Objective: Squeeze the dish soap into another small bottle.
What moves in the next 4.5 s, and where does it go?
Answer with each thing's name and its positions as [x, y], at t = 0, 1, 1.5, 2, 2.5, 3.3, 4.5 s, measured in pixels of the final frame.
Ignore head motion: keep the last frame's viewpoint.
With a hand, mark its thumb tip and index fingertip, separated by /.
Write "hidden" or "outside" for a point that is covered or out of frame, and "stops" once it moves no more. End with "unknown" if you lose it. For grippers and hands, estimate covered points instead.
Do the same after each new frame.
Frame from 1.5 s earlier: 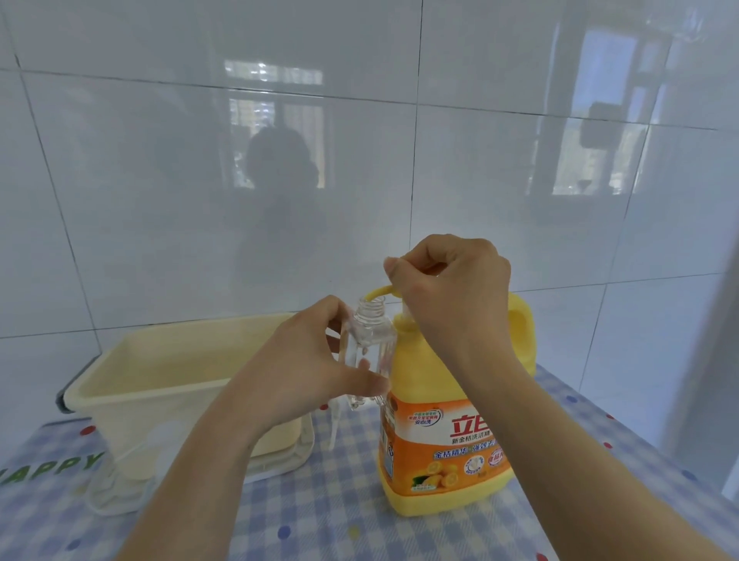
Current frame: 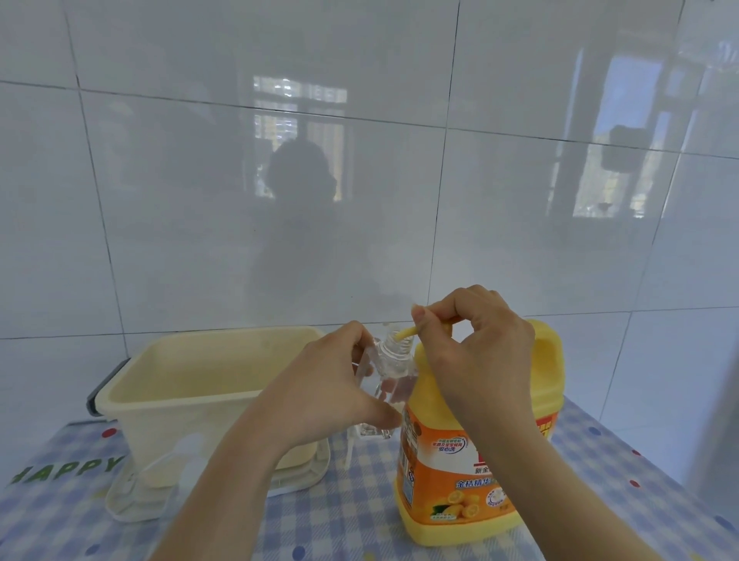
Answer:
left hand: [408, 424]/[384, 361] [436, 401]/[399, 350] [428, 416]/[393, 373] [429, 415]/[395, 373] [436, 410]/[404, 357] [427, 413]/[397, 367] [418, 428]/[382, 379]
right hand: [418, 306]/[426, 329] [419, 285]/[423, 304] [417, 307]/[424, 330] [418, 307]/[426, 330] [420, 286]/[424, 306] [417, 299]/[423, 321] [424, 283]/[421, 303]

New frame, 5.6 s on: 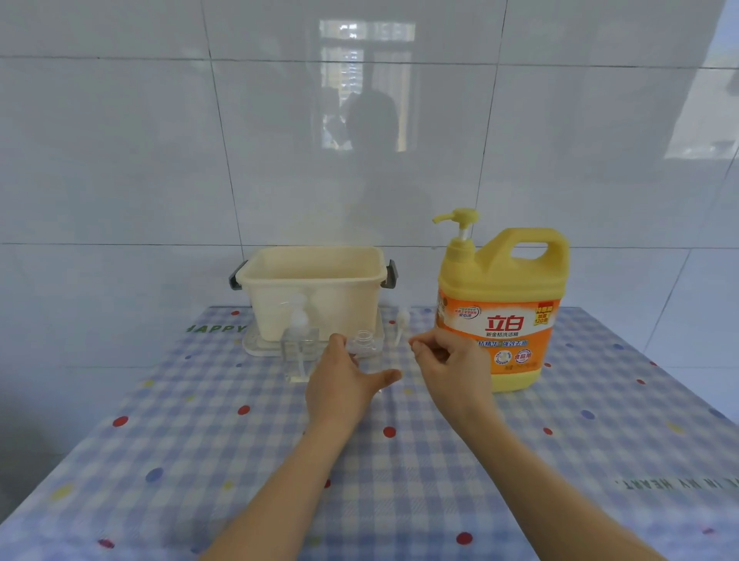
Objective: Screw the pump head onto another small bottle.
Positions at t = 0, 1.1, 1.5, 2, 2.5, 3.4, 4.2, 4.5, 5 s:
yellow dish soap jug: [500, 312] [499, 313] [503, 311] [548, 270] [536, 266] stops
small clear bottle: [365, 361] [360, 366] [360, 366] [360, 366] [360, 366] hidden [371, 359] [384, 346] [394, 336]
white pump head: [401, 324] [401, 324] [401, 324] [401, 324] [401, 324] [401, 324] [401, 324] [401, 324] [424, 298]
left hand: [405, 368]/[354, 346] [502, 348]/[449, 288] [515, 349]/[473, 307] [554, 300]/[506, 268] [550, 287]/[503, 265] [479, 246]/[444, 209] [388, 371]/[379, 343] [402, 356]/[391, 330] [412, 349]/[400, 319]
right hand: [418, 342]/[408, 344] [571, 299]/[567, 288] [569, 294]/[552, 331] [616, 256]/[578, 276] [587, 254]/[560, 271] [516, 265]/[515, 252] [420, 309]/[414, 296] [413, 311]/[403, 299] [415, 323]/[417, 319]

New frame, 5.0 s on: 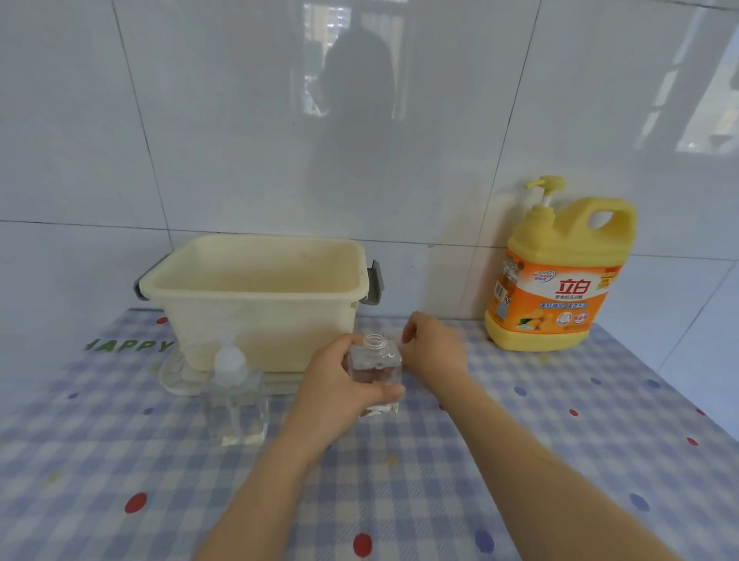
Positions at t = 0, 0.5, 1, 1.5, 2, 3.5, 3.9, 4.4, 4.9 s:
small clear bottle: [375, 375] [406, 374] [406, 372] [406, 370] [414, 365] [406, 355] stops
white pump head: [418, 313] [457, 282] [470, 252] [431, 289] [442, 282] [424, 304] stops
left hand: [399, 396]/[384, 352] [436, 390]/[415, 346] [431, 394]/[420, 354] [426, 382]/[412, 353] [433, 367]/[423, 340] [427, 359]/[414, 333] stops
right hand: [402, 346]/[405, 340] [449, 290]/[457, 276] [464, 260]/[473, 244] [424, 299]/[431, 281] [446, 294]/[442, 275] [419, 324]/[417, 311] [421, 318]/[405, 294] [407, 326]/[404, 305] [414, 324]/[404, 310]

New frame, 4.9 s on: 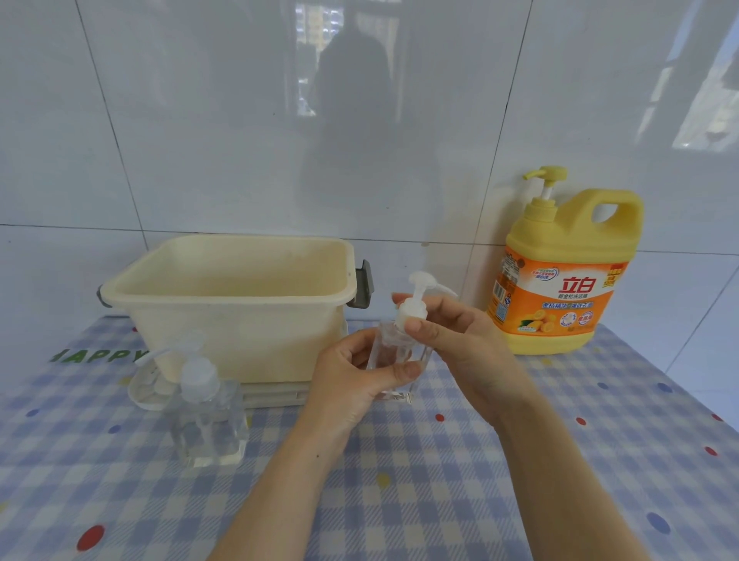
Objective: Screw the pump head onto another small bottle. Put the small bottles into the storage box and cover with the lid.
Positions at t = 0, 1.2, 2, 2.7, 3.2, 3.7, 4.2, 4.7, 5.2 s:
small clear bottle: [400, 360] [401, 361] [406, 365] [411, 382] [409, 371] [414, 375] [404, 363] [414, 371] [417, 375]
white pump head: [415, 304] [415, 306] [429, 307] [427, 313] [419, 304] [424, 303] [421, 301] [427, 310] [428, 313]
left hand: [424, 364]/[408, 334] [425, 367]/[410, 337] [431, 371]/[418, 341] [432, 392]/[434, 367] [430, 373]/[419, 350] [436, 374]/[424, 351] [428, 362]/[412, 344] [438, 374]/[420, 352] [440, 381]/[419, 353]
right hand: [406, 329]/[396, 313] [413, 327]/[394, 313] [407, 326]/[408, 321] [417, 320]/[394, 324] [415, 316]/[397, 311] [413, 314]/[398, 314] [402, 308]/[397, 312] [464, 280]/[436, 276] [460, 271]/[428, 266]

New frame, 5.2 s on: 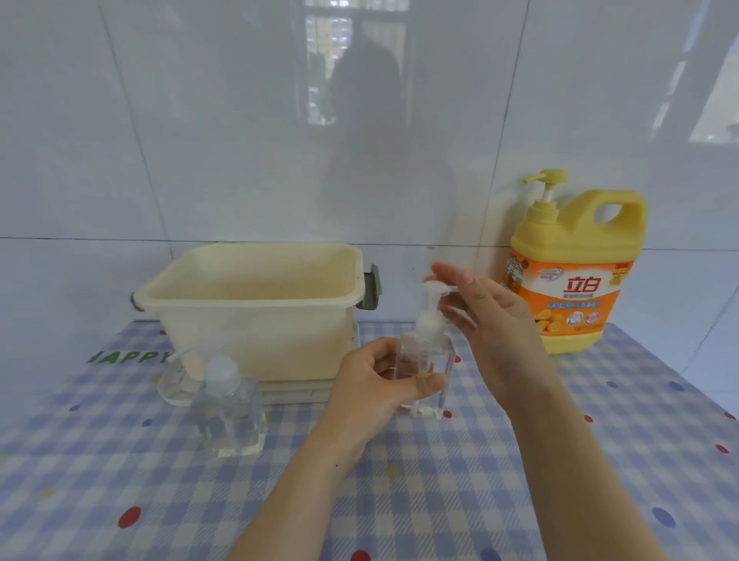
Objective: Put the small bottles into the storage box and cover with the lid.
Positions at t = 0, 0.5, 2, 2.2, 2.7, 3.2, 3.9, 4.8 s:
small clear bottle: [424, 372] [361, 389] [419, 326] [462, 345] [482, 399] [451, 395] [399, 393] [399, 393]
white pump head: [432, 312] [369, 341] [434, 227] [513, 278] hidden hidden hidden hidden
small clear bottle with white pump: [230, 413] [230, 413] [230, 413] [230, 413] [230, 413] [230, 413] [230, 413] [172, 326]
cream storage box: [256, 310] [256, 310] [429, 323] [485, 366] [536, 384] [503, 382] [444, 362] [437, 360]
left hand: [445, 377]/[425, 351] [383, 397]/[353, 380] [463, 332]/[445, 268] [501, 360]/[497, 312] [515, 429]/[506, 377] [467, 392]/[463, 359] [282, 308]/[295, 283] [205, 313]/[144, 281]
right hand: [460, 273]/[431, 269] [398, 246]/[383, 284] [544, 372]/[537, 357] [612, 393]/[601, 370] [666, 420]/[646, 389] [629, 423]/[608, 400] [565, 397]/[547, 392] [553, 396]/[545, 391]

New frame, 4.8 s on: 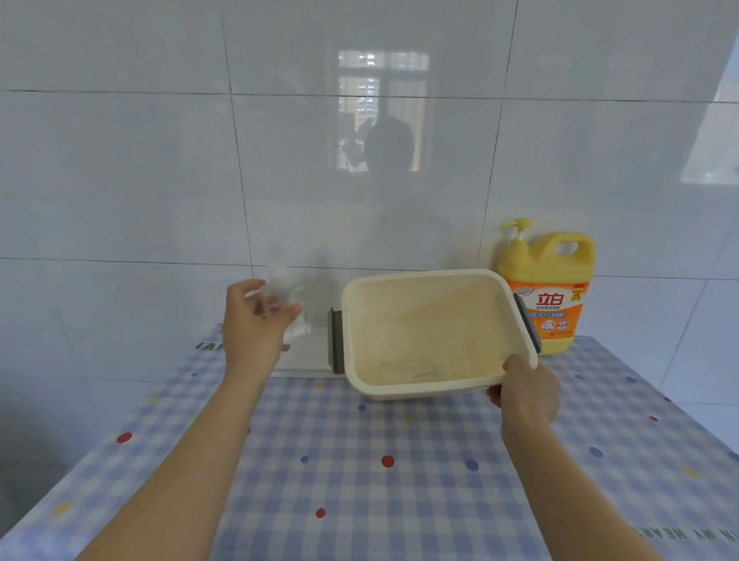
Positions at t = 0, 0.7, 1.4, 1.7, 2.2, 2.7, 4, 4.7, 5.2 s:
small clear bottle with white pump: [281, 310] [429, 328] [428, 349] [438, 341] hidden hidden hidden hidden hidden
cream storage box: [435, 332] [432, 336] [437, 335] [431, 335] [443, 348] [479, 367] stops
white storage box lid: [298, 353] [298, 353] [298, 353] [298, 353] [298, 353] [298, 353] [298, 353] [308, 350] [274, 323]
left hand: [298, 303]/[266, 284] [432, 337]/[429, 299] [421, 348]/[433, 320] [440, 346]/[461, 311] [445, 320]/[459, 293] [420, 344]/[408, 312] [278, 340]/[279, 320] [270, 367]/[278, 339] [245, 334]/[199, 292]
right hand: [512, 362]/[509, 361] [520, 355]/[510, 349] [521, 362]/[518, 357] [518, 360]/[511, 355] [522, 353]/[515, 355] [570, 358]/[563, 357] [319, 361]/[312, 339] [325, 370]/[321, 366] [302, 314]/[293, 302]

